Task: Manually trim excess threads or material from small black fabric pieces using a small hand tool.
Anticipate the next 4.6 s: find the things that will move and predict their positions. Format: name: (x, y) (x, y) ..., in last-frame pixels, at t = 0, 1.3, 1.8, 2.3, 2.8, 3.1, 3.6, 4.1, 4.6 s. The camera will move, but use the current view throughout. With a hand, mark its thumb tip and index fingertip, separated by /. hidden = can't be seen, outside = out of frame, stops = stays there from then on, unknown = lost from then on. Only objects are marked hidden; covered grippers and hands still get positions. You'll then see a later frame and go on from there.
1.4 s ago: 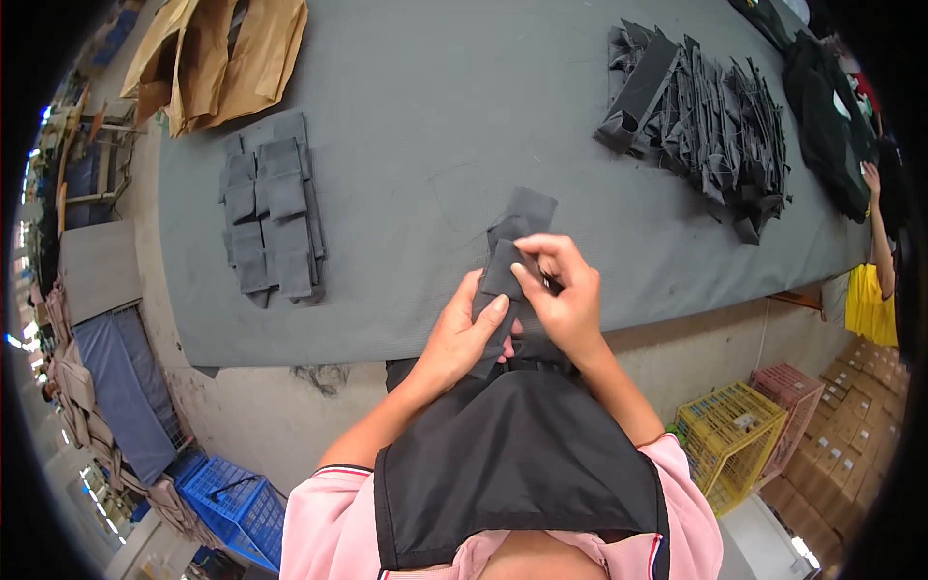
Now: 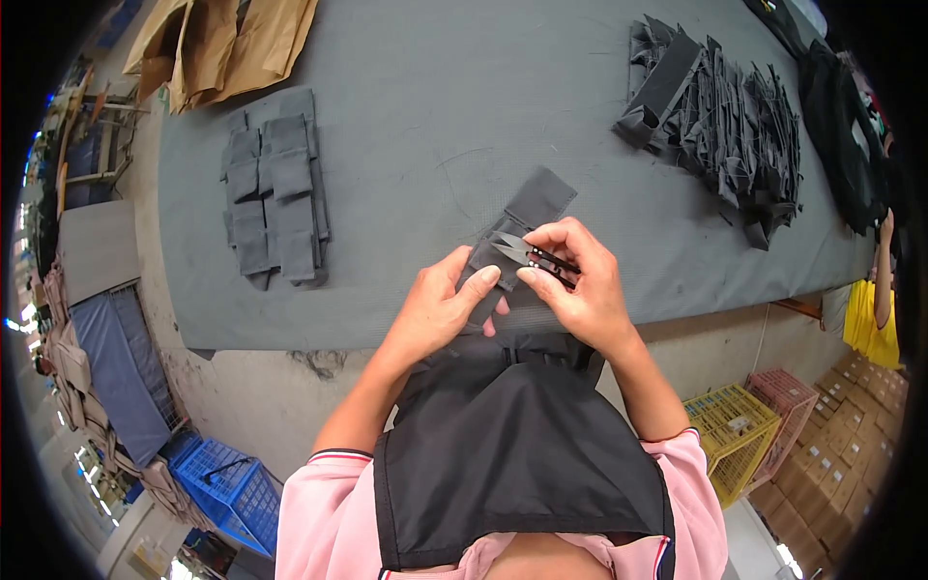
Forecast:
dark gray fabric strip with loop: (503, 249) (506, 232) (502, 234) (503, 251) (504, 253) (516, 249) (522, 252) (519, 254) (469, 205)
black thread snips: (534, 257) (543, 283) (576, 251) (573, 239) (571, 243) (556, 239) (544, 237) (549, 242) (568, 238)
left hand: (498, 266)/(499, 271) (487, 250)/(505, 244) (486, 256)/(507, 253) (487, 260)/(512, 260) (484, 260)/(515, 259) (500, 274)/(509, 252) (507, 281)/(511, 255) (506, 282)/(508, 258) (459, 201)/(485, 206)
right hand: (525, 267)/(533, 244) (544, 293)/(551, 270) (572, 258)/(582, 238) (570, 252)/(584, 227) (571, 253)/(584, 232) (554, 248)/(567, 226) (543, 249)/(552, 222) (544, 250)/(551, 227) (556, 247)/(560, 230)

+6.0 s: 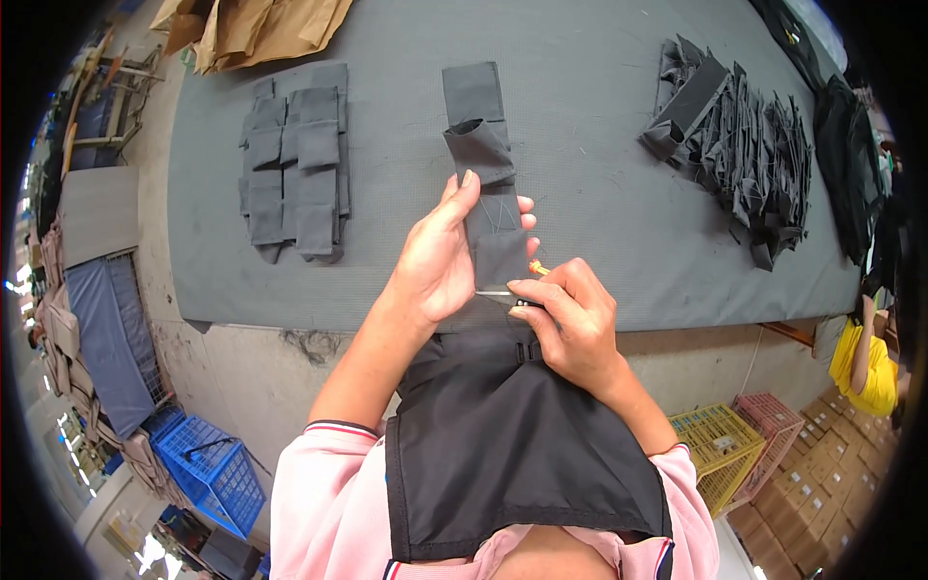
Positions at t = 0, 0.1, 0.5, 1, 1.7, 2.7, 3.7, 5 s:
dark gray fabric strip with loop: (487, 177) (487, 180) (489, 179) (478, 179) (494, 190) (505, 195) (528, 240) (542, 270)
black thread snips: (516, 299) (516, 299) (541, 312) (511, 339) (545, 279) (537, 287) (599, 200) (608, 219)
left hand: (463, 171)/(495, 183) (466, 174)/(497, 188) (468, 180)/(501, 177) (462, 174)/(489, 171) (482, 185)/(507, 184) (488, 194)/(519, 196) (530, 282)/(504, 234) (537, 280)/(505, 277)
right hand: (518, 310)/(523, 287) (521, 312)/(524, 289) (538, 308)/(526, 292) (517, 326)/(517, 308) (558, 290)/(562, 263) (544, 300)/(550, 281) (591, 187)/(584, 219) (567, 219)/(567, 205)

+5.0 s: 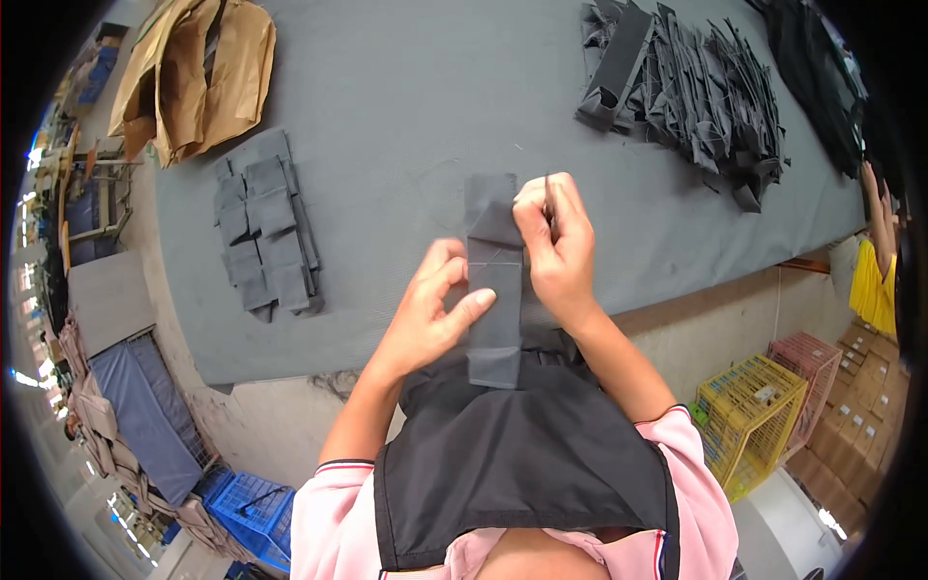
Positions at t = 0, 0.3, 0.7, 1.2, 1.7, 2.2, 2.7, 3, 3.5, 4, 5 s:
dark gray fabric strip with loop: (494, 278) (501, 296) (465, 316) (462, 321) (466, 324) (468, 327) (472, 330) (468, 304) (472, 266) (476, 277) (471, 274)
black thread snips: (550, 210) (519, 204) (539, 234) (541, 284) (542, 291) (538, 289) (514, 282) (529, 262) (549, 268) (555, 267) (522, 263)
left hand: (492, 289)/(464, 293) (505, 317)/(474, 307) (476, 291)/(462, 285) (466, 284)/(463, 276) (471, 283)/(462, 284) (474, 290)/(465, 283) (481, 299)/(468, 290) (463, 255)/(459, 266) (430, 239)/(427, 211) (478, 264)/(479, 257) (485, 276)/(473, 276)
right hand: (509, 222)/(503, 209) (501, 210)/(494, 225) (520, 242)/(523, 230) (530, 295)/(534, 269) (531, 301)/(535, 275) (535, 302)/(537, 274) (514, 293)/(512, 269) (518, 291)/(524, 253) (510, 281)/(512, 273) (545, 269)/(558, 243) (517, 268)/(523, 246)

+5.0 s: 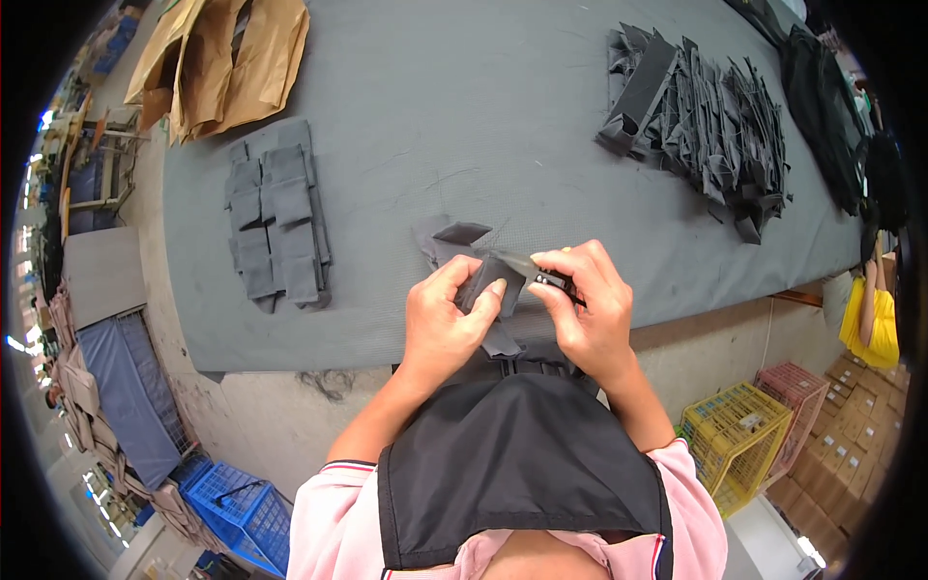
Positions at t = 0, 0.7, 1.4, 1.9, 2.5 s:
black thread snips: (539, 275) (564, 325) (551, 299) (543, 312) (550, 324)
left hand: (500, 285)/(487, 284) (500, 277)/(477, 293) (477, 243)/(488, 252) (483, 250)/(489, 250) (486, 255)/(491, 256)
right hand: (533, 280)/(542, 259) (524, 310)/(530, 282) (534, 304)/(547, 275) (530, 322)/(538, 297) (536, 323)/(545, 304)

